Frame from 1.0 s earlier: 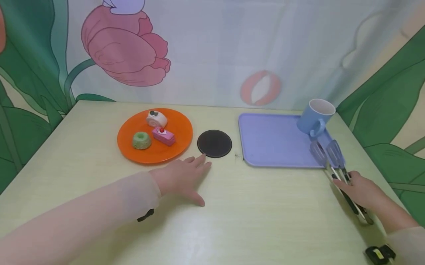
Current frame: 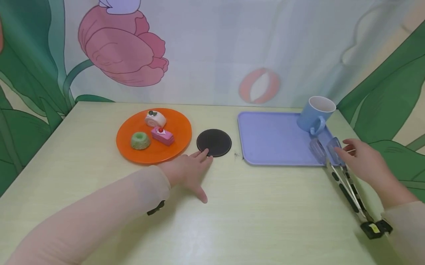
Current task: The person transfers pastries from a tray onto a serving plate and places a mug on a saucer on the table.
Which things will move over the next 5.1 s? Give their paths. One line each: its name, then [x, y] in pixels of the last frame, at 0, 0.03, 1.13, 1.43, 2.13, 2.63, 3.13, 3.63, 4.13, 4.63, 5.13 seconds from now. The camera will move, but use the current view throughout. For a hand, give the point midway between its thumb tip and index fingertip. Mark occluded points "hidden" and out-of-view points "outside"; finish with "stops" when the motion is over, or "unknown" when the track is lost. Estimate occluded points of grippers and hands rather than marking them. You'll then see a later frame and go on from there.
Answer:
light blue mug: [316, 115] [316, 115] [316, 115] [316, 115] [315, 114] [318, 111] [318, 110] [312, 113] [297, 116] [279, 121] [265, 123]
right hand: [328, 143] [327, 142] [313, 122] [308, 123] [313, 120] [318, 118] [321, 118] [315, 122] [303, 127] [287, 130] [274, 133]

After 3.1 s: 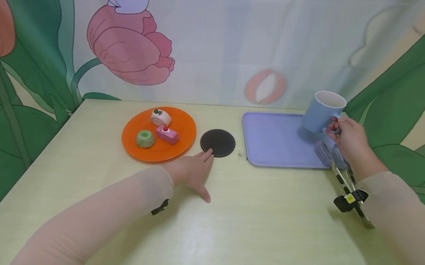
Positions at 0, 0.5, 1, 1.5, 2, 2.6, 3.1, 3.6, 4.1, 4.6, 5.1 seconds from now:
light blue mug: [324, 112] [317, 115] [302, 118] [284, 122] [270, 124] [254, 125] [245, 126] [241, 127] [235, 126] [228, 127] [222, 129]
right hand: [326, 120] [321, 124] [308, 129] [292, 132] [279, 134] [264, 135] [257, 136] [253, 136] [247, 134] [239, 135] [233, 135]

